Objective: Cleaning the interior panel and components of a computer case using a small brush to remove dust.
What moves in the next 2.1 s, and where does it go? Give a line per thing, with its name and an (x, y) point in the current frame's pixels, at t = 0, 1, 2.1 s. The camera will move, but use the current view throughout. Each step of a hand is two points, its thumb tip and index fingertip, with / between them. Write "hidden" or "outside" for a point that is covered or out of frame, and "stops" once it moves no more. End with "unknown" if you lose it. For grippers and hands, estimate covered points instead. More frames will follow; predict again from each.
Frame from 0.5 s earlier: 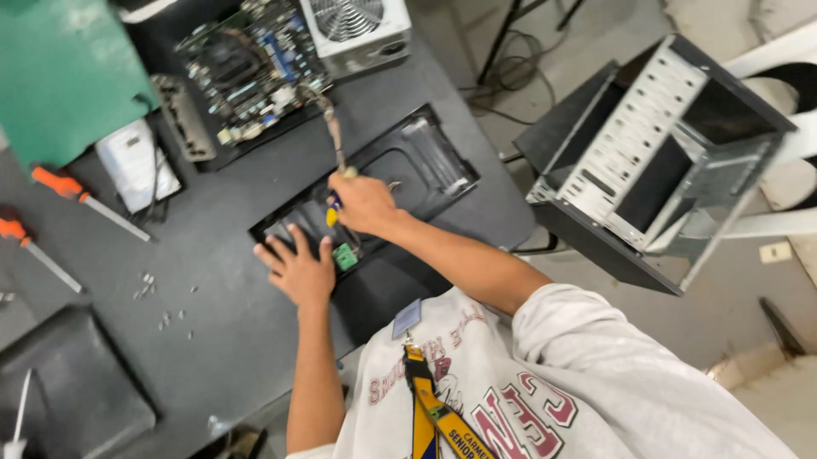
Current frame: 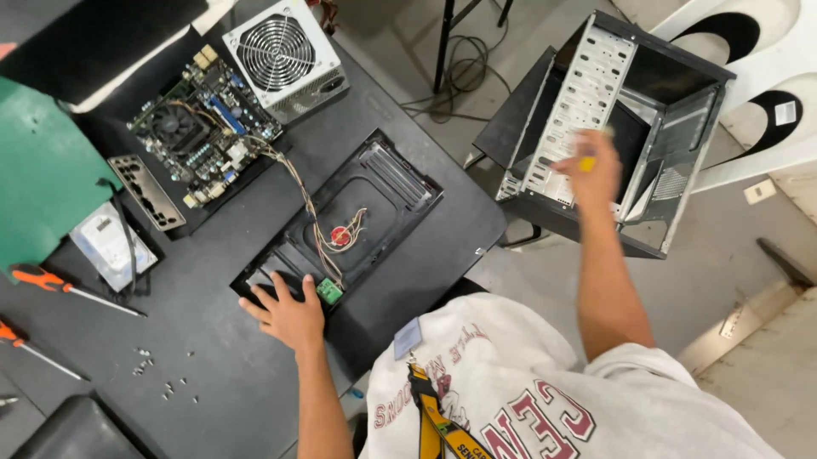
black computer case front panel with wires: (340, 229) (352, 237) (264, 43)
small yellow-handled brush: (588, 161) (609, 155) (600, 177)
left hand: (307, 279)/(275, 277) (261, 306)/(255, 303) (305, 125)/(309, 143)
right hand: (564, 150)/(574, 140) (587, 150)/(595, 153) (583, 164)/(583, 171)

